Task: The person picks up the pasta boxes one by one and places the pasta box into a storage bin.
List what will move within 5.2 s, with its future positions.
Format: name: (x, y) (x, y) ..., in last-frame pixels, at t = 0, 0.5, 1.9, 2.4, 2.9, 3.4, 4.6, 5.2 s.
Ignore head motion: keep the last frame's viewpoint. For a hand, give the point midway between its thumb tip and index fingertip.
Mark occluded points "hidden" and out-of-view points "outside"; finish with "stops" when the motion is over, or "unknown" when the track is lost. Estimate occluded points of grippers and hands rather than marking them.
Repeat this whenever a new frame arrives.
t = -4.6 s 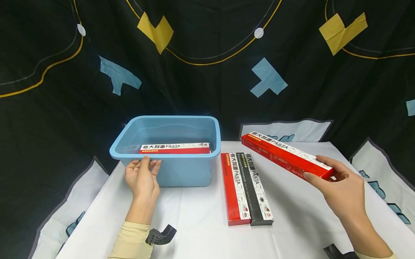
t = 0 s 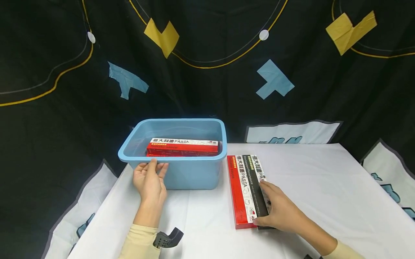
black and white pasta box: (259, 190) (260, 188) (283, 177) (287, 170) (284, 153) (238, 144) (184, 148) (181, 156)
right hand: (250, 199) (264, 201) (298, 184) (310, 179) (311, 166) (267, 148) (200, 141) (198, 146)

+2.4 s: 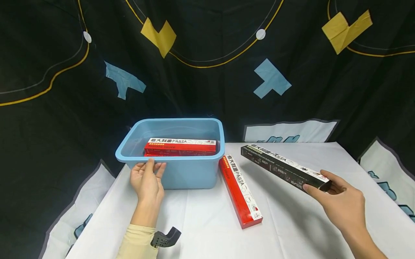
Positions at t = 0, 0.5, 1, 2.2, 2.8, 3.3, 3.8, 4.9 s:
black and white pasta box: (285, 168) (281, 151) (235, 143) (182, 148) (179, 155) stops
red and white pasta box: (241, 191) (241, 191) (241, 191) (241, 191) (241, 191) (241, 191) (241, 191) (254, 179)
right hand: (308, 177) (308, 165) (265, 147) (197, 140) (195, 145) (215, 153) (236, 188) (269, 190)

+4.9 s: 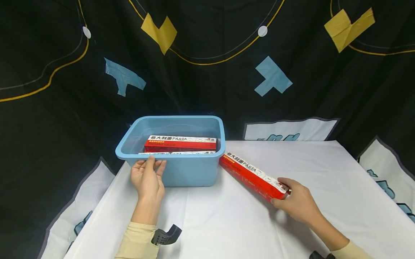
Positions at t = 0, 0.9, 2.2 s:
red and white pasta box: (254, 177) (283, 153) (186, 129)
right hand: (269, 188) (318, 148) (209, 119)

